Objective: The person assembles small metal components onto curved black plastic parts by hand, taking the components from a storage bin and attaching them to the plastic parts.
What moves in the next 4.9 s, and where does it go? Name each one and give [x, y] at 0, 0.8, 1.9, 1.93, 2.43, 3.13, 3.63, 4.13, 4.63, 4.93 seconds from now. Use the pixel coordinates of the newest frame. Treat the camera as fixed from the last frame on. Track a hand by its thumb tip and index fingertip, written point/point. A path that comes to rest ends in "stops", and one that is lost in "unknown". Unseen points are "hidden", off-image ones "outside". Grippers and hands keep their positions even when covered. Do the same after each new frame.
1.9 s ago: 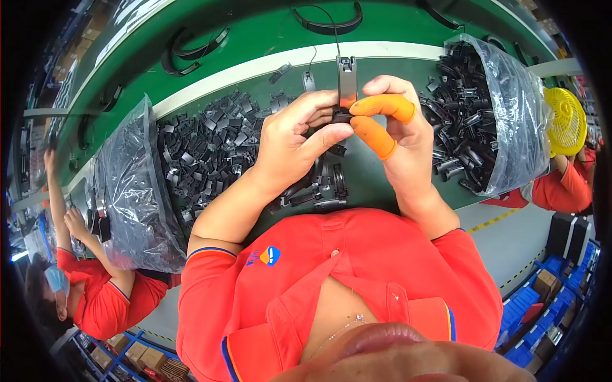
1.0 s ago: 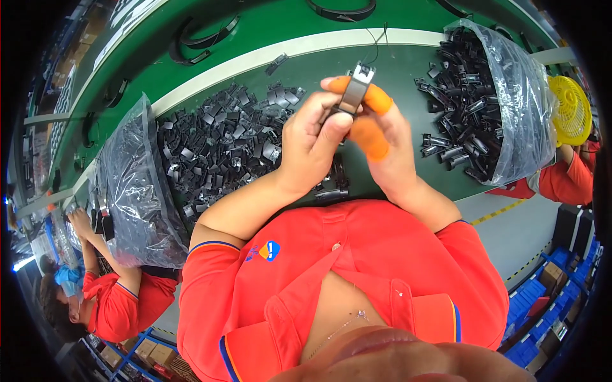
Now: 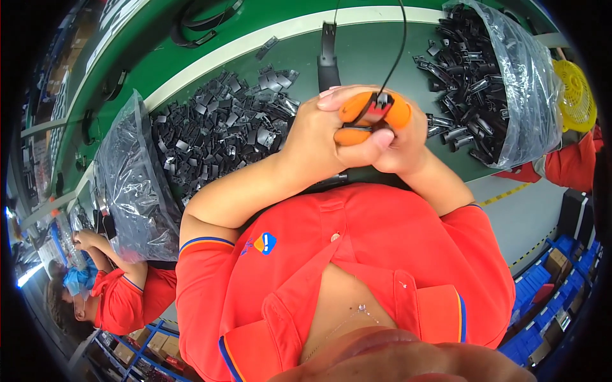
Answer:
black headband with metal ends and wire: [346, 115] outside outside outside outside outside outside outside hidden hidden
black headband with metal ends and wire: [212, 20] [229, 12] [302, 85] [306, 86] [316, 110] [315, 115] [316, 106] [317, 100] [324, 120] [302, 126]
curved black plastic slider piece: hidden [446, 120] [360, 59] [361, 59] [348, 76] [354, 80] [350, 83] [356, 93] [358, 101] [346, 96]
left hand: [386, 143]/[376, 113] outside [276, 56]/[304, 47] [279, 59]/[306, 50] [305, 69]/[333, 65] [310, 75]/[327, 78] [307, 72]/[331, 80] [337, 101]/[334, 110] [345, 129]/[348, 105] [324, 120]/[352, 109]
right hand: [346, 129]/[341, 98] [450, 124]/[450, 107] [384, 51]/[360, 39] [383, 53]/[362, 41] [371, 65]/[354, 54] [387, 65]/[371, 60] [397, 54]/[351, 63] [371, 74]/[337, 79] [372, 78]/[356, 83] [360, 67]/[340, 72]

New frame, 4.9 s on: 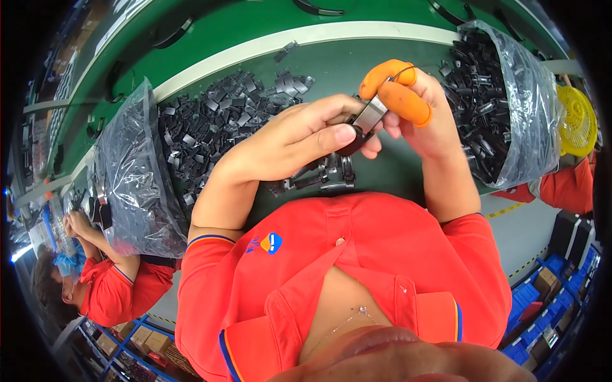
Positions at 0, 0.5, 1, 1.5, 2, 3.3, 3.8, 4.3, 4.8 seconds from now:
black headband with metal ends and wire: [350, 139] [311, 135] [350, 88] [355, 95] [362, 103] [374, 126] [385, 75] outside outside
black headband with metal ends and wire: [174, 36] [174, 36] [174, 36] [174, 36] [174, 36] [174, 36] [174, 36] [231, 8] outside
curved black plastic slider piece: [373, 112] [349, 73] [347, 57] [356, 65] [372, 85] [379, 122] [433, 73] hidden hidden
curved black plastic slider piece: hidden hidden hidden hidden hidden hidden hidden [345, 120] [388, 69]
small black plastic cover: hidden [303, 49] [383, 97] [354, 102] hidden hidden hidden hidden hidden
left hand: [352, 133]/[376, 125] [320, 115]/[357, 103] [353, 107]/[353, 71] [357, 116]/[354, 80] [362, 125]/[365, 101] [399, 171]/[392, 132] [372, 91]/[389, 74] outside outside
right hand: [389, 86]/[367, 88] [313, 49]/[305, 42] [396, 100]/[395, 79] [372, 105]/[374, 81] [365, 104]/[352, 78] [357, 146]/[358, 117] [412, 85]/[419, 54] [348, 122]/[344, 105] [396, 83]/[395, 65]

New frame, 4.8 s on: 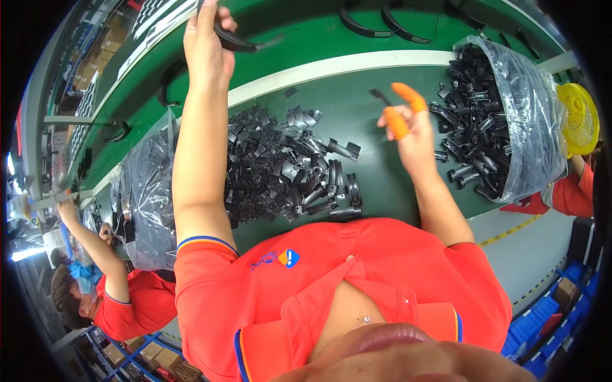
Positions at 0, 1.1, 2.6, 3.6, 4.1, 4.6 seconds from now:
black headband with metal ends and wire: [229, 39] [333, 163] [334, 140] [340, 161] [337, 164] [295, 122]
curved black plastic slider piece: [382, 98] [364, 127] [358, 134] [364, 148] [364, 147] [274, 70]
left hand: [210, 3]/outside [326, 124]/[351, 122] [334, 133]/[346, 143] [354, 169]/[354, 141] [356, 176]/[362, 146] [274, 100]/[296, 84]
right hand: [391, 111]/[389, 93] [376, 129]/[371, 106] [395, 120]/[361, 120] [375, 129]/[363, 128] [376, 126]/[365, 127] [370, 123]/[359, 119]

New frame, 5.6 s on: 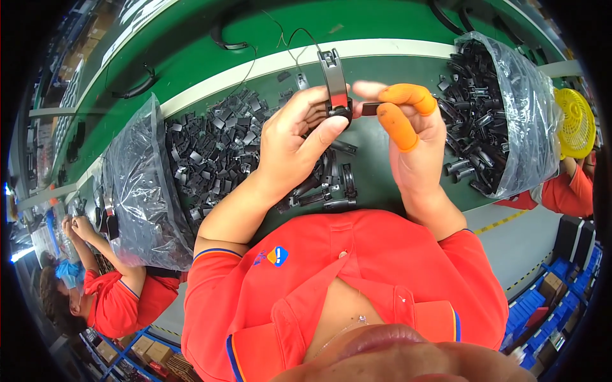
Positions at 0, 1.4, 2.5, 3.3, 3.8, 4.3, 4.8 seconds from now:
black headband with metal ends and wire: [338, 109] [352, 131] [362, 154] [367, 153] [360, 143] [367, 143] [286, 9]
curved black plastic slider piece: [333, 76] [367, 109] [372, 155] [404, 110] [403, 115] [386, 150] hidden
small black plastic cover: [370, 109] [348, 135] hidden hidden hidden hidden hidden
left hand: [342, 120]/[341, 91] [356, 145]/[356, 127] [387, 204]/[390, 155] [383, 175]/[388, 144] [370, 167]/[378, 145] [380, 201]/[384, 140] [292, 33]/[304, 18]
right hand: [382, 111]/[382, 95] [360, 130]/[347, 110] [351, 172]/[347, 141] [398, 146]/[374, 111] [388, 154]/[371, 115] [351, 173]/[352, 142] [371, 108]/[379, 78]

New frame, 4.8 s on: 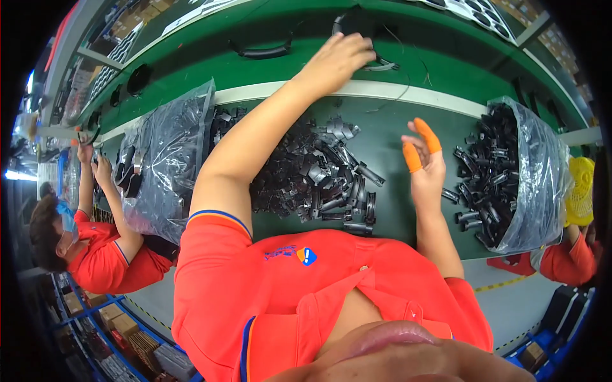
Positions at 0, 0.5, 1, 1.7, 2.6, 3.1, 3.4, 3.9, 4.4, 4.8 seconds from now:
black headband with metal ends and wire: [356, 43] [380, 65] [380, 65] [380, 65] hidden hidden hidden hidden hidden hidden
black headband with metal ends and wire: hidden hidden hidden [83, 135] [408, 153] [336, 107] [312, 168] [309, 154] [350, 156] [356, 151]
curved black plastic slider piece: hidden hidden hidden hidden hidden hidden hidden [360, 141] [415, 111] [430, 167]
left hand: [354, 64]/[367, 55] [240, 138]/[240, 120] [117, 167]/[107, 173] [56, 113]/[56, 128] [376, 117]/[362, 46] [346, 102]/[361, 87] [325, 105]/[355, 118] [297, 91]/[337, 102] [338, 112]/[362, 114] [351, 108]/[369, 114]
right hand: [406, 147]/[418, 123] [406, 147]/[408, 128] [414, 150]/[414, 132] [372, 221]/[364, 207] [419, 151]/[418, 141] [440, 121]/[425, 102] [455, 110]/[461, 90] [361, 143]/[363, 133] [418, 125]/[418, 113] [517, 137]/[516, 124]

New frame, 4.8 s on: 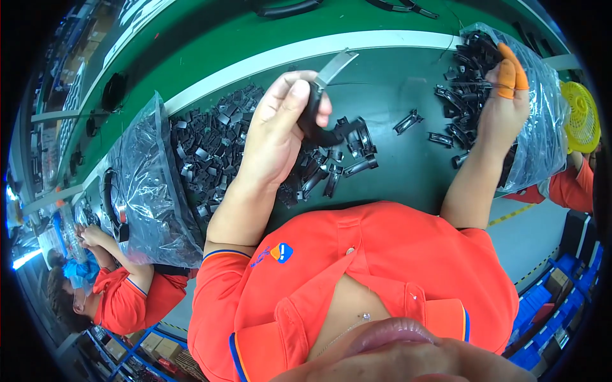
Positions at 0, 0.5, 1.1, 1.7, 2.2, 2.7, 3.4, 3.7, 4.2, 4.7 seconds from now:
black headband with metal ends and wire: [314, 126] [318, 140] [326, 158] [324, 156] [324, 151] [325, 147] [332, 132] [335, 133] [338, 141] [338, 150]
curved black plastic slider piece: [497, 62] [382, 150] [359, 111] [363, 106] [362, 103] [355, 101] [367, 120] [367, 127] [360, 130] [366, 133]
left hand: [293, 79]/[318, 78] [292, 86]/[321, 89] [316, 99]/[345, 93] [317, 96]/[342, 102] [314, 92]/[340, 104] [312, 94]/[332, 102] [345, 125]/[345, 133] [349, 131]/[351, 138] [366, 146]/[359, 123] [355, 164]/[362, 138]
right hand: [503, 66]/[498, 51] [410, 138]/[390, 125] [376, 112]/[367, 91] [419, 104]/[373, 99] [398, 102]/[386, 88] [392, 101]/[375, 92] [397, 106]/[370, 104] [394, 118]/[371, 110] [371, 119]/[368, 108] [381, 116]/[373, 107]

